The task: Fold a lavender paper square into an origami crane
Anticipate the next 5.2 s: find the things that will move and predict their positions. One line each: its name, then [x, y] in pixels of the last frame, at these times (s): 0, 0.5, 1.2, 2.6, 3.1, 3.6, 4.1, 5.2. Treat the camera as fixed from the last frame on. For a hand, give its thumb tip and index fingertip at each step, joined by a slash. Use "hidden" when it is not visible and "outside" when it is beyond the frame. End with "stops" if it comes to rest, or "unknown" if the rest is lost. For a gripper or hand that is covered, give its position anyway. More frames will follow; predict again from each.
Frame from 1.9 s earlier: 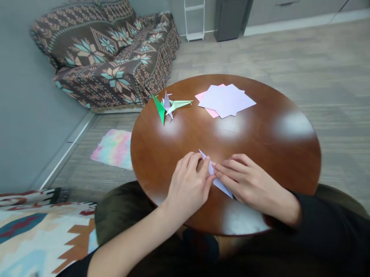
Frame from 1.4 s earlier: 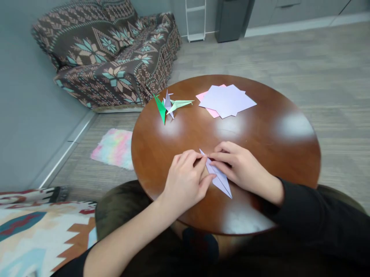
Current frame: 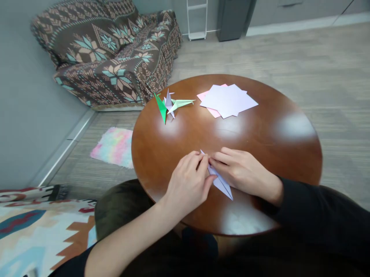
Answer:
lavender folded origami paper: [217, 176] [208, 183] [207, 183] [210, 174] [211, 155] stops
left hand: [214, 176]/[210, 158] [204, 181]/[209, 162] [204, 180]/[208, 164] [207, 167]/[208, 153] [207, 149]/[208, 140] [206, 151]/[209, 139] [207, 148]/[209, 140] [204, 147]/[210, 139]
right hand: [212, 170]/[215, 169] [212, 150]/[212, 151] [203, 148]/[208, 151] [210, 164]/[210, 161] [212, 149]/[211, 149] [211, 154]/[211, 155] [212, 150]/[212, 155] [228, 168]/[225, 171]

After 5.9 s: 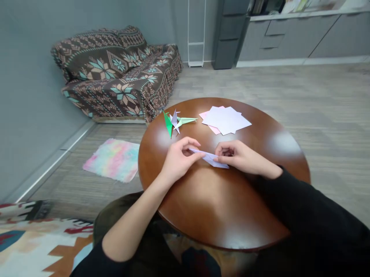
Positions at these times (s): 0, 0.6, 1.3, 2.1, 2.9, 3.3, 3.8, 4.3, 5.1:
lavender folded origami paper: [210, 158] [205, 161] [206, 163] [206, 163] [205, 164] [208, 163] [202, 157] [207, 150] [205, 147]
left hand: [207, 155]/[200, 150] [203, 147]/[195, 154] [194, 140]/[193, 144] [205, 149]/[199, 157] [204, 150]/[200, 157] [209, 155]/[204, 160] [199, 146]/[196, 150] [205, 146]/[203, 150] [201, 145]/[197, 143]
right hand: [213, 159]/[218, 162] [202, 155]/[205, 159] [204, 157]/[208, 161] [207, 157]/[207, 159] [207, 159]/[208, 162] [207, 158]/[208, 161] [211, 157]/[212, 161] [208, 150]/[210, 155] [210, 150]/[211, 155]

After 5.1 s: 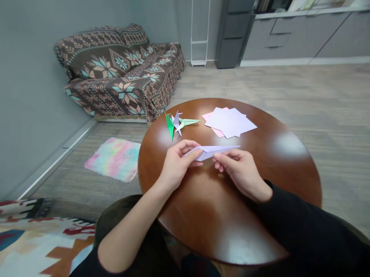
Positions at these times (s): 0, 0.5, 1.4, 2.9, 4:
lavender folded origami paper: [209, 152] [205, 157] [213, 158] [208, 147] [209, 152]
left hand: [204, 150]/[200, 148] [204, 149]/[195, 140] [214, 160]/[213, 165] [208, 155]/[207, 150] [211, 160]/[211, 159]
right hand: [213, 155]/[214, 160] [213, 157]/[214, 163] [214, 156]/[218, 151] [215, 158]/[215, 155] [213, 160]/[217, 164]

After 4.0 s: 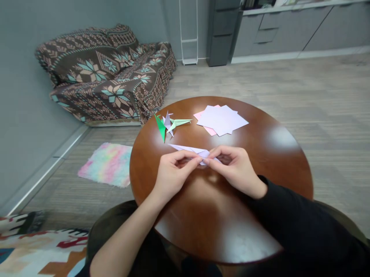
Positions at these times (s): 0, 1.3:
left hand: [202, 161]/[202, 160] [199, 156]/[196, 156]
right hand: [204, 161]/[208, 165] [202, 157]/[211, 157]

